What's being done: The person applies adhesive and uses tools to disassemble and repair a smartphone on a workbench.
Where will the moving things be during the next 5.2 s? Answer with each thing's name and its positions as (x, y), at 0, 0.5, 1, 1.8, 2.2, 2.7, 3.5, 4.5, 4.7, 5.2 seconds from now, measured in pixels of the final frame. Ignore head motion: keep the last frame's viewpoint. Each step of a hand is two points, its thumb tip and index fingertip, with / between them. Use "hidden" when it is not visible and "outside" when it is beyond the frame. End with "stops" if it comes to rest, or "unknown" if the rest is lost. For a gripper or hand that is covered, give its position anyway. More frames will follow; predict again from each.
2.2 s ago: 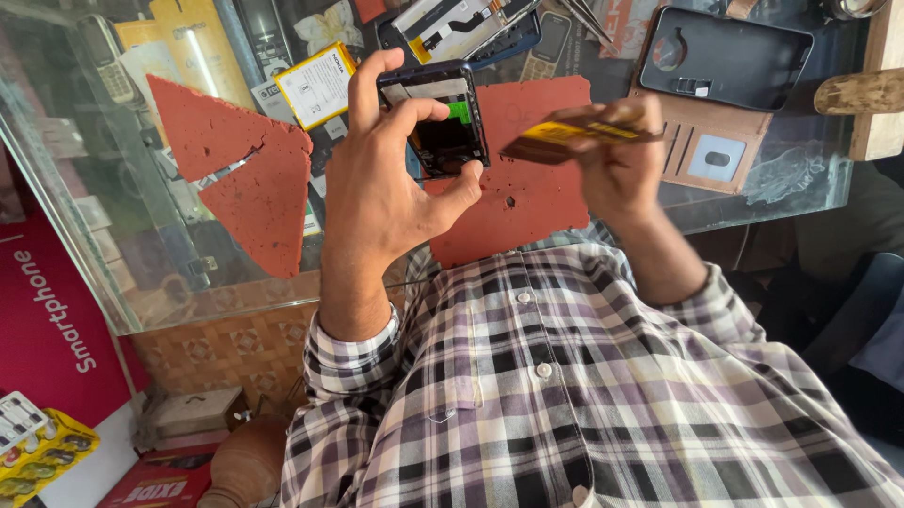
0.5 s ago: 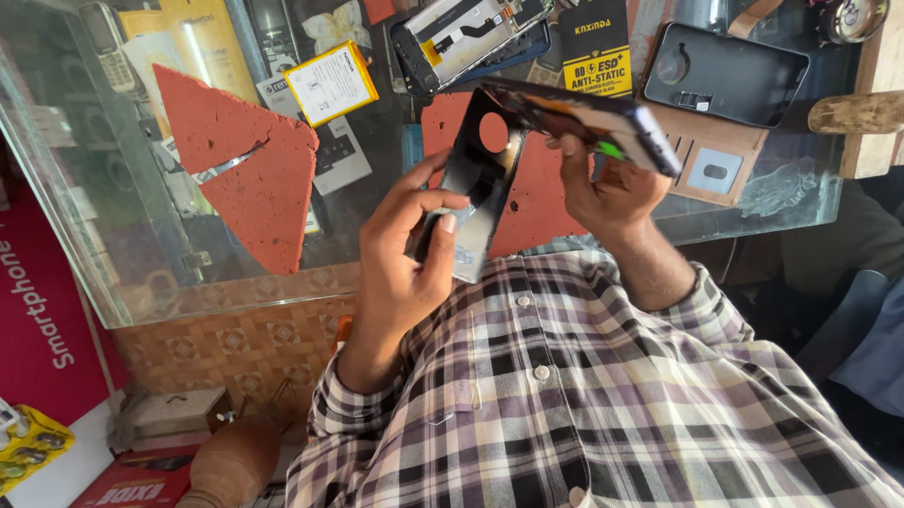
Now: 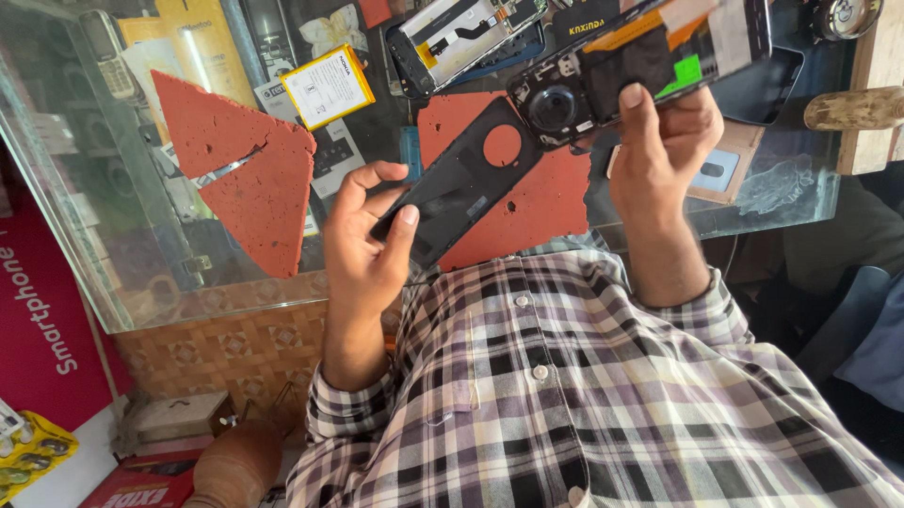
opened smartphone body with green sticker: (638, 59) (638, 56) (752, 35) (511, 159) (508, 155) (503, 162) (517, 163) (523, 133) stops
black phone back cover with round camera hole: (459, 181) (457, 168) (375, 168) (312, 138) stops
black and yellow anti-static screen protector pack: (586, 25) (586, 25) (586, 25) (586, 25) (593, 60) (622, 65) (676, 39) stops
orange precision screwdriver: hidden hidden hidden hidden hidden hidden hidden (552, 131) (544, 120) (523, 137)
left hand: (414, 205)/(402, 171) (409, 205)/(384, 173) (332, 212)/(297, 182) (487, 219)/(439, 138) (489, 201)/(455, 134) (480, 212)/(443, 137) (483, 206)/(453, 133) (483, 181)/(451, 103) stops
right hand: (634, 92)/(631, 83) (643, 80)/(621, 85) (751, 54)/(722, 54) (537, 179)/(509, 188) (572, 94)/(625, 52) (638, 54)/(644, 57) outside (542, 141)/(578, 127) (532, 132)/(567, 113) (516, 145)/(536, 136)

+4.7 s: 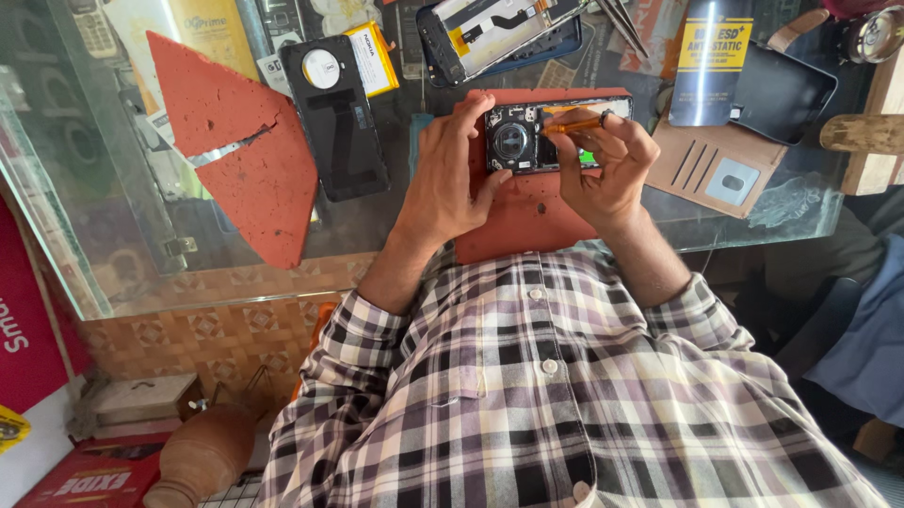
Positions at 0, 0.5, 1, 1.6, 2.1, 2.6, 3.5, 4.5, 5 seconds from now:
black phone back cover with round camera hole: (335, 119) (335, 119) (335, 119) (335, 119) (335, 119) (340, 109) (411, 141) (397, 170) (397, 170)
orange precision screwdriver: (579, 124) (557, 139) (554, 133) (562, 120) (556, 130) (567, 122) (605, 104) (550, 114) (563, 112)
left hand: (506, 176)/(487, 98) (509, 175)/(489, 100) (490, 73)/outside (481, 103)/(483, 67) (518, 178)/(513, 132) (391, 128)/(312, 93) (469, 172)/(449, 141) (521, 179)/(484, 98) (524, 180)/(484, 99)
right hand: (562, 135)/(608, 120) (545, 147)/(575, 140) (532, 143)/(568, 124) (541, 136)/(583, 107) (546, 142)/(580, 112) (541, 135)/(585, 101) (584, 118)/(658, 75) (545, 125)/(571, 102) (546, 114)/(577, 81)

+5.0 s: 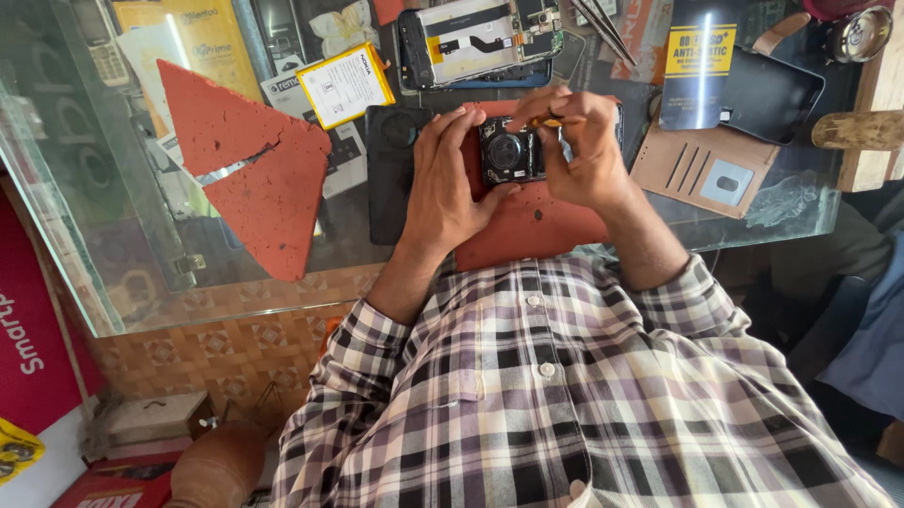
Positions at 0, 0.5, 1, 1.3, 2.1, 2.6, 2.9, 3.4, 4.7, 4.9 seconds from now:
opened smartphone body with green sticker: (544, 145) (543, 150) (549, 151) (552, 154) (549, 149) (549, 149) (549, 149) (542, 151) (529, 155) (536, 153)
orange precision screwdriver: (551, 123) (552, 121) (556, 110) (581, 96) (531, 107) (517, 112) (516, 107) (512, 115) (521, 191) (523, 186)
left hand: (517, 189)/(475, 113) (517, 190)/(478, 116) (519, 192)/(478, 118) (519, 193)/(480, 118) (444, 139)/(442, 137) (401, 166)/(403, 155) (424, 172)/(418, 151) (508, 195)/(486, 143) (511, 196)/(486, 145) (518, 198)/(491, 161)
right hand: (535, 125)/(562, 93) (538, 122)/(565, 89) (527, 128)/(570, 86) (563, 110)/(614, 69) (522, 120)/(555, 84) (508, 122)/(515, 98) (506, 114)/(510, 93) (500, 129)/(516, 91) (509, 132)/(505, 118) (514, 125)/(520, 119)

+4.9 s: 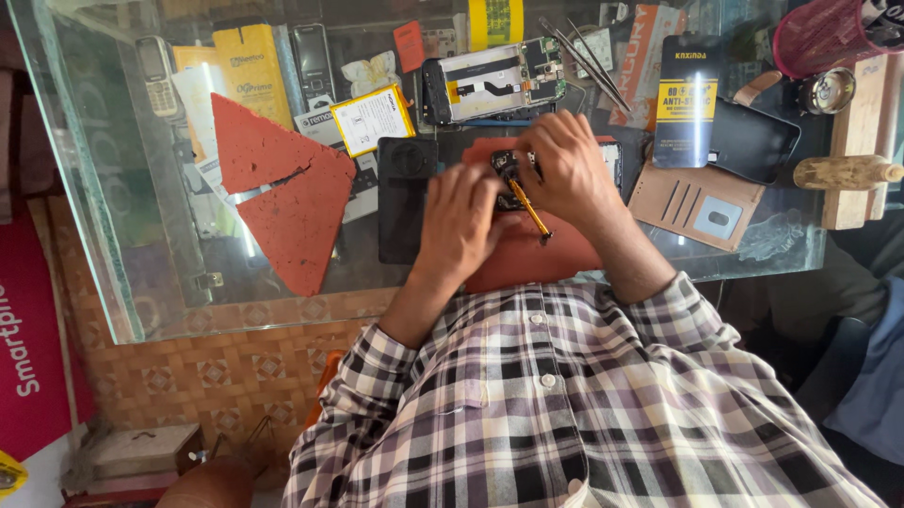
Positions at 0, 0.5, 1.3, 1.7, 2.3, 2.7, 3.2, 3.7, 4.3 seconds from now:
orange precision screwdriver: (528, 207) (554, 198) (545, 131) (530, 135) (532, 126) (527, 137) (582, 121) (590, 124) (533, 144)
left hand: (523, 219)/(499, 184) (527, 209)/(526, 191) (507, 195)/(492, 156) (506, 195)/(492, 156) (505, 195)/(492, 156) (503, 190)/(493, 158) (500, 152)/(502, 144) (497, 136)/(488, 137) (494, 196)/(481, 132)
right hand: (520, 153)/(526, 147) (543, 224)/(543, 193) (541, 139)/(568, 118) (511, 145)/(533, 117) (515, 141)/(541, 103) (520, 141)/(533, 114) (564, 135)/(605, 100) (573, 138)/(617, 96) (520, 157)/(553, 135)

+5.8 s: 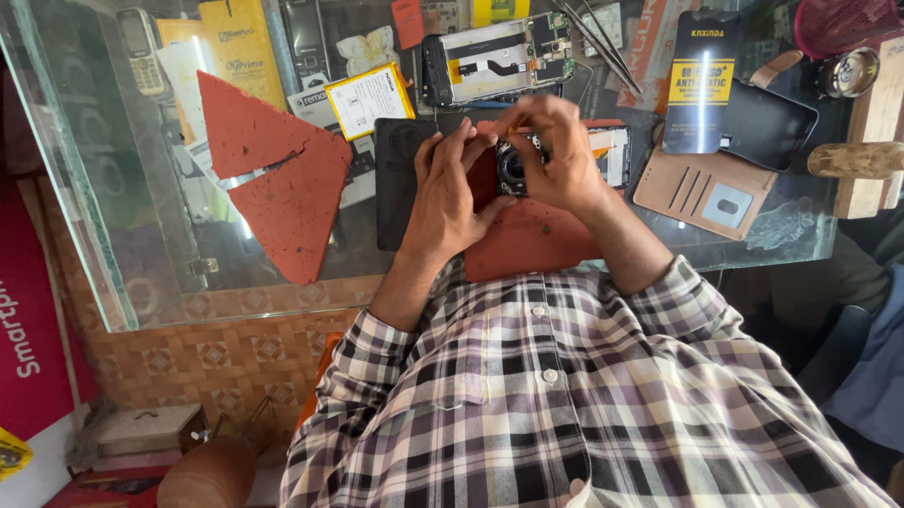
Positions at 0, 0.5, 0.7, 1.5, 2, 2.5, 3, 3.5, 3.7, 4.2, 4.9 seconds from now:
orange precision screwdriver: (514, 124) (520, 119) (517, 121) (552, 107) (524, 130) (524, 120) (530, 113) (527, 124) (534, 114) (595, 110) (580, 132)
left hand: (512, 199)/(466, 123) (513, 199)/(469, 123) (514, 202)/(470, 124) (513, 200)/(475, 122) (512, 200)/(475, 122) (513, 199)/(475, 124) (514, 199)/(475, 123) (515, 201)/(478, 118) (508, 180)/(487, 109) (515, 136)/(513, 127) (500, 123)/(499, 107)
right hand: (510, 135)/(521, 97) (501, 135)/(525, 93) (514, 141)/(534, 99) (534, 126)/(574, 80) (517, 140)/(528, 113) (518, 128)/(528, 96) (521, 128)/(540, 82) (528, 134)/(539, 98) (518, 128)/(540, 90) (576, 123)/(629, 79) (562, 149)/(620, 105)

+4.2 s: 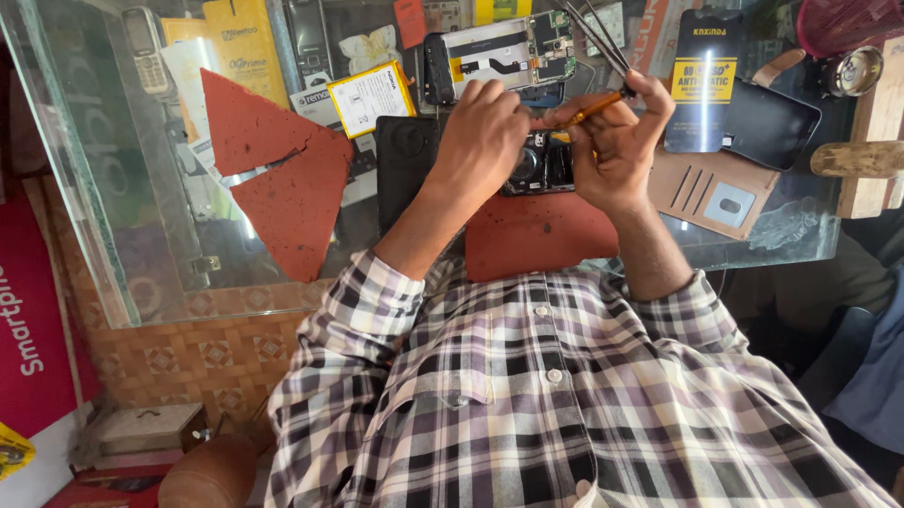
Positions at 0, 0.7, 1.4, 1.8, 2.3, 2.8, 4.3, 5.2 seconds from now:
orange precision screwdriver: (596, 107) (581, 130) (573, 148) (553, 172) (541, 178) (531, 184) (542, 162) (551, 160)
left hand: (516, 134)/(514, 125) (501, 121)/(499, 105) (490, 191)/(479, 172) (499, 194)/(485, 173) stops
right hand: (577, 121)/(630, 76) (563, 147)/(621, 102) (552, 163)/(604, 128) (540, 184)/(577, 166) (527, 186)/(560, 167) (520, 193)/(536, 177) (517, 182)/(547, 149) (546, 175)/(571, 144)

